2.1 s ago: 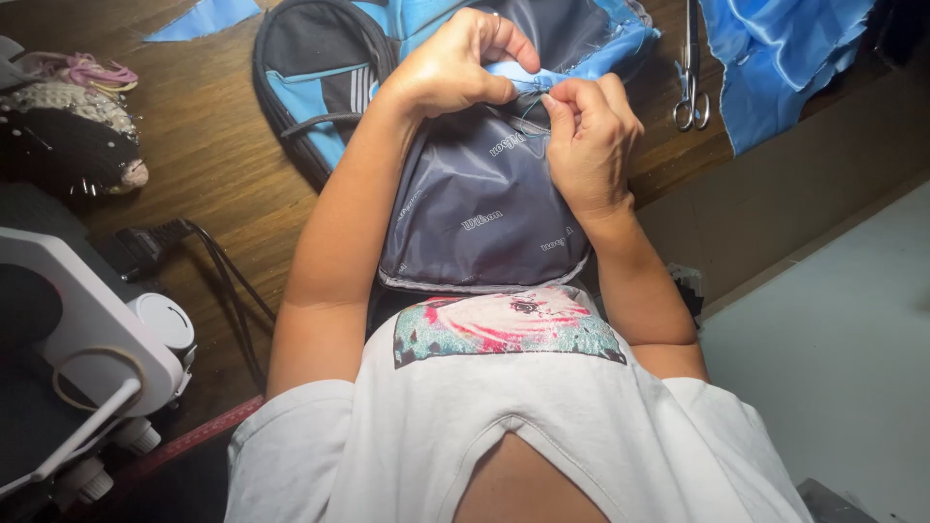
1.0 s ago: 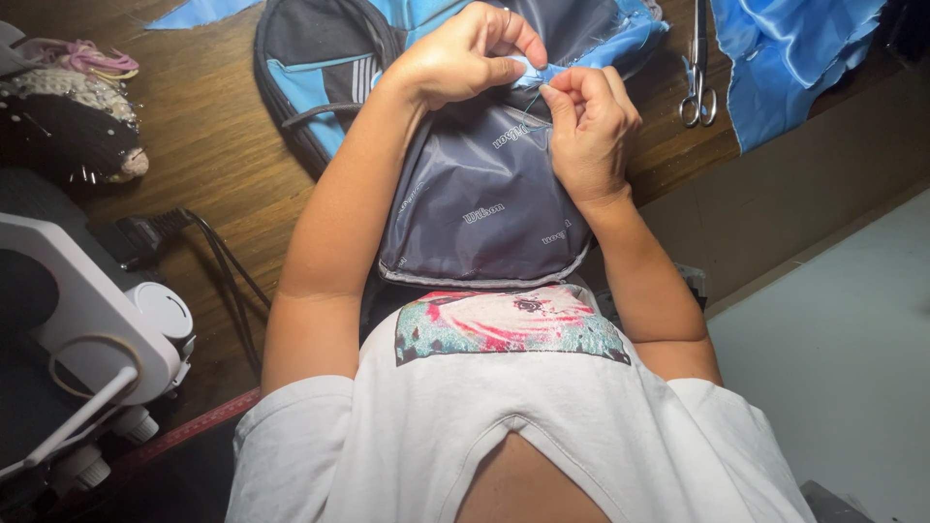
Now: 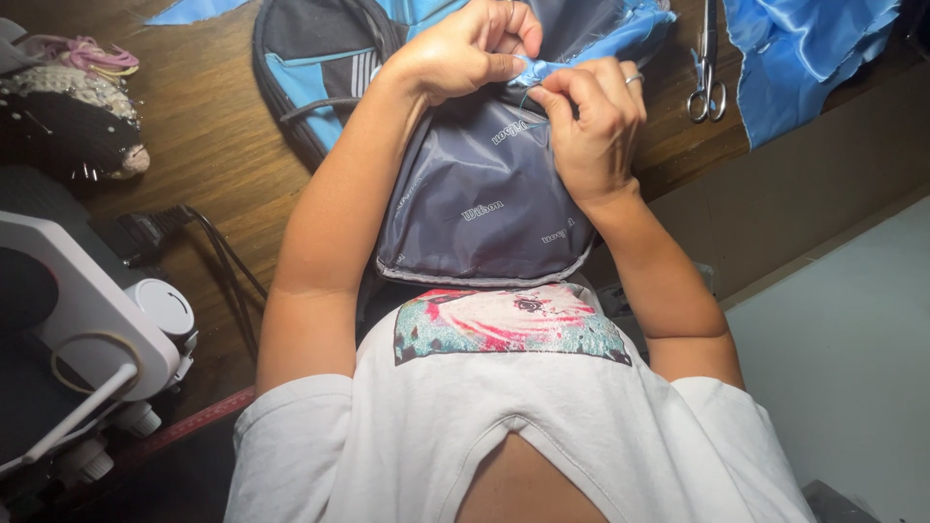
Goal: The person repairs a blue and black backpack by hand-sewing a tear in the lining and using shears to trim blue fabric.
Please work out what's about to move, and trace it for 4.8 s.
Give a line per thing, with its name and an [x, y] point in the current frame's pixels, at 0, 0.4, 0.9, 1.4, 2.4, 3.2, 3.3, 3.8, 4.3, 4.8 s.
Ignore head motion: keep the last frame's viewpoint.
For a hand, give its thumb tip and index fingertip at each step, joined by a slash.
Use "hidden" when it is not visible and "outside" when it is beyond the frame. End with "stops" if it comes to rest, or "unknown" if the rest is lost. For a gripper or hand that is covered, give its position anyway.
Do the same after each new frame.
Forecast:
sewing needle with blue thread: [529, 89] [546, 90] [540, 81] [537, 67] hidden [544, 20] [546, 9] [541, 62] [553, 64] [697, 70]
left hand: [521, 72]/[531, 54] [523, 69]/[530, 52] [489, 60]/[515, 31] [497, 51]/[506, 30] [480, 49]/[523, 46] [445, 52]/[484, 16] [446, 46]/[458, 37] [463, 67]/[455, 66] [490, 65]/[470, 86] [485, 61]/[454, 83]
right hand: [532, 83]/[550, 93] [555, 88]/[564, 99] [543, 76]/[556, 59] [533, 59]/[555, 58] outside/[511, 25] [563, 45]/[547, 26] [547, 49]/[550, 13] [552, 63]/[543, 70] [566, 71]/[558, 61] [708, 78]/[704, 71]

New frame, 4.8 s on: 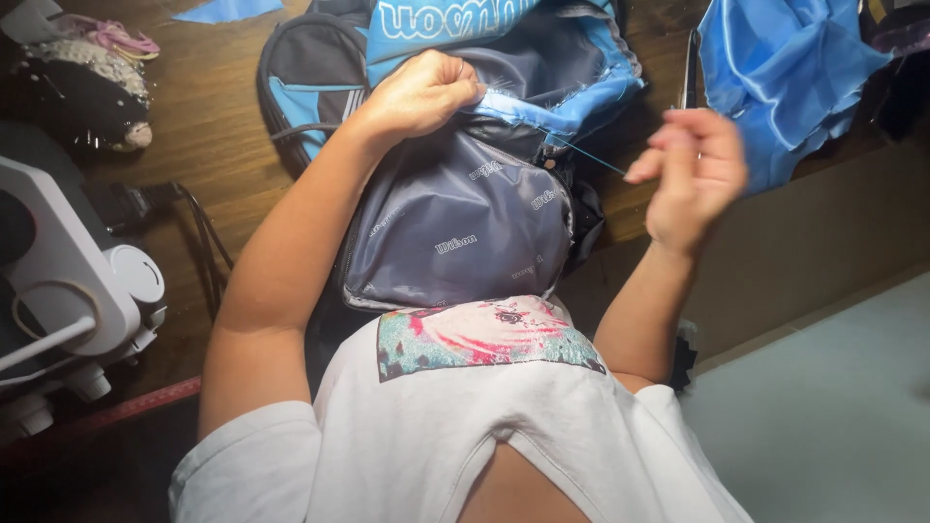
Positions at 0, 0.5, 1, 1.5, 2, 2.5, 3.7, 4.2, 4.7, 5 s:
sewing needle with blue thread: [666, 119] [514, 114] [504, 113] [514, 105] stops
left hand: [479, 91]/[449, 105] [496, 98]/[471, 109] [491, 94]/[463, 104] [499, 106]/[495, 81] [496, 115]/[498, 97] [489, 99]/[495, 95] [493, 94]/[476, 106] [491, 112]/[491, 104] [485, 98]/[483, 100] [491, 104]/[503, 95]
right hand: [675, 128]/[671, 120] [520, 113]/[519, 115] [506, 109]/[512, 107] [520, 104]/[530, 111] [521, 103]/[529, 108] [523, 104]/[524, 103] [525, 97]/[527, 105] [522, 104]/[526, 106] [517, 102]/[519, 106] [518, 98]/[527, 101]

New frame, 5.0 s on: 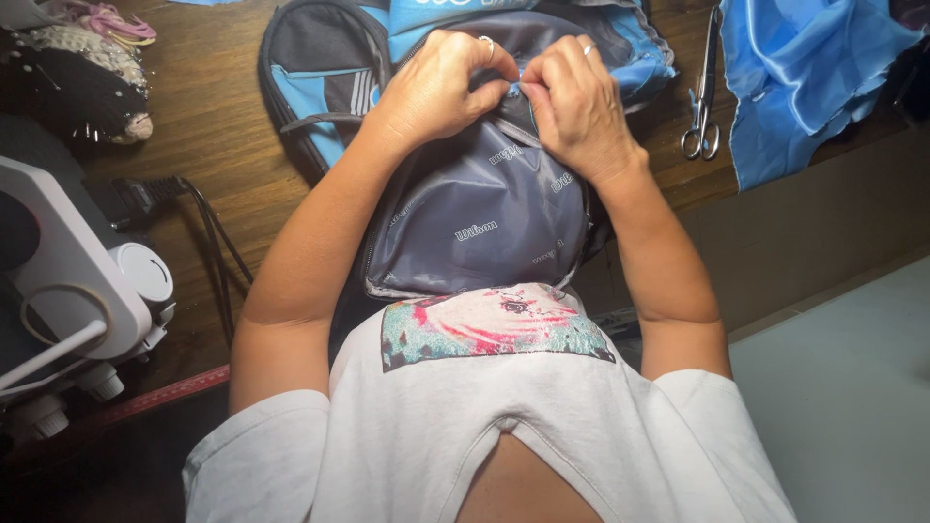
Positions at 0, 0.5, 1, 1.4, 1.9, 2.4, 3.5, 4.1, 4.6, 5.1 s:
sewing needle with blue thread: [520, 83] hidden hidden hidden [527, 71] [531, 66] [524, 101] [526, 87] [526, 116] [524, 118]
left hand: [499, 86]/[512, 76] [496, 73]/[499, 75] [488, 81]/[495, 76] [483, 94]/[508, 74] [484, 93]/[509, 84] [487, 91]/[507, 86] [502, 90]/[497, 93] [499, 98]/[496, 63] [504, 97]/[489, 64] [507, 97]/[494, 56]
right hand: [528, 80]/[538, 83] [527, 78]/[535, 86] [517, 84]/[528, 71] [523, 89]/[526, 82] [531, 72]/[529, 80] [543, 69]/[533, 60] [539, 105]/[529, 107] [537, 82]/[543, 93] [536, 123]/[538, 122] [534, 122]/[535, 130]

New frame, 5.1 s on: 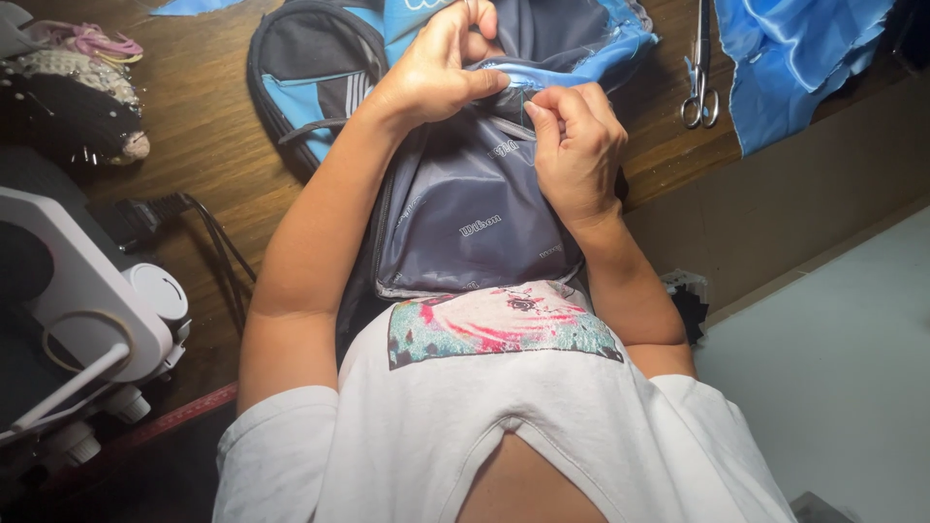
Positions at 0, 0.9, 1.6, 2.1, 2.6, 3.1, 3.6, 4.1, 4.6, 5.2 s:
sewing needle with blue thread: [525, 99] [525, 106] [521, 99] [514, 91] [514, 106] [510, 96] [491, 81] outside [473, 64] [509, 101]
left hand: [504, 80]/[488, 38] [510, 84]/[525, 73] [506, 85]/[525, 68] [502, 83]/[526, 64] [499, 82]/[508, 51] [499, 82]/[491, 43] [499, 87]/[482, 43] [488, 94]/[509, 85] [493, 92]/[502, 77] [486, 88]/[498, 67]
right hand: [535, 102]/[537, 110] [536, 109]/[545, 121] [532, 104]/[535, 117] [520, 94]/[527, 104] [519, 101]/[529, 101] [495, 90]/[529, 83] [491, 86]/[496, 81] outside/[487, 21] [490, 83]/[478, 80] [517, 110]/[514, 107]

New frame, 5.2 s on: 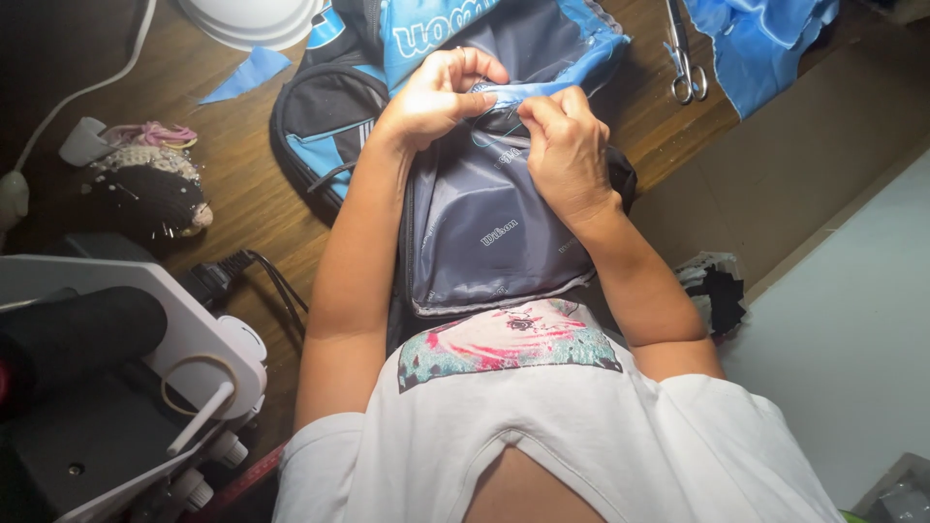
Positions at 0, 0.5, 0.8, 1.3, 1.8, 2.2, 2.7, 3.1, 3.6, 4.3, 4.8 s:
blue and black backpack: [462, 154] [456, 159] [458, 161] [457, 160] [461, 159] [464, 156] [460, 157] [460, 153] [462, 158] [468, 162] [491, 147]
sewing needle with blue thread: [517, 108] [512, 110] [507, 111] [503, 110] [487, 92] [469, 53] [513, 106] [532, 99] [520, 106] hidden hidden
left hand: [495, 101]/[502, 81] [494, 100]/[492, 79] [494, 101]/[489, 79] [495, 98]/[483, 79] [490, 96]/[488, 67] [494, 92]/[500, 58] [478, 88]/[488, 81] [461, 110]/[448, 103] [470, 92]/[441, 114] [457, 118]/[385, 65] [455, 98]/[410, 67]
right hand: [526, 114]/[523, 112] [526, 118]/[520, 114] [517, 113]/[517, 114] [508, 113]/[522, 101] [493, 95]/[493, 90] [477, 51]/[485, 60] [523, 103]/[523, 105] [550, 113]/[535, 101] [524, 110]/[530, 101] [526, 128]/[528, 132] [493, 99]/[519, 90]

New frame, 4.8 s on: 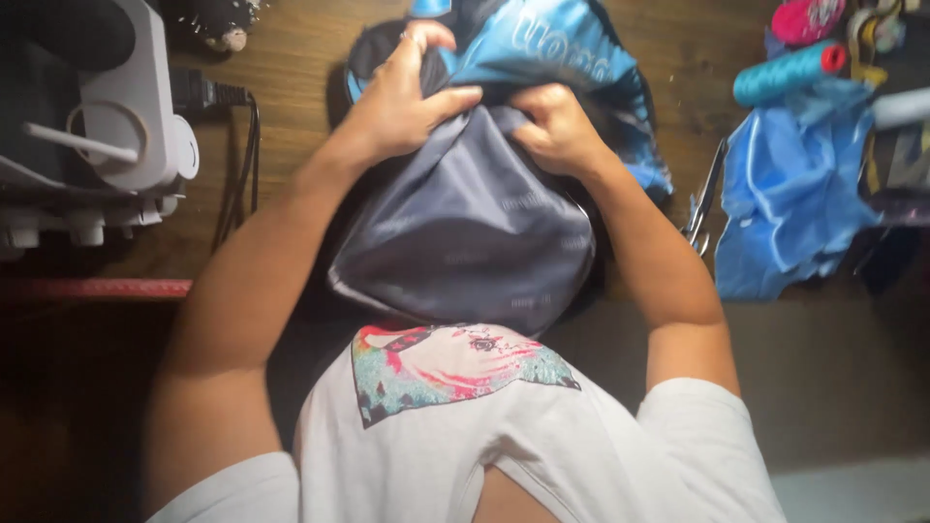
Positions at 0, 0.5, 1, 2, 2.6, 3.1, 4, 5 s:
blue and black backpack: [487, 160] [540, 179] [535, 170] [512, 177] [474, 131] [491, 136] [503, 125] [494, 125]
left hand: [475, 96]/[451, 48] [505, 82]/[470, 99] [465, 42]/[430, 100] [422, 31]/[408, 34] [480, 51]/[452, 86] [452, 80]/[511, 61] [529, 165]/[506, 95] [539, 122]/[544, 80]
right hand: [512, 124]/[537, 128] [557, 162]/[565, 168] [541, 153]/[564, 141] [543, 105]/[601, 118] [522, 54]/[519, 93] [599, 125]/[596, 142] [644, 125]/[614, 112] [532, 27]/[519, 14]

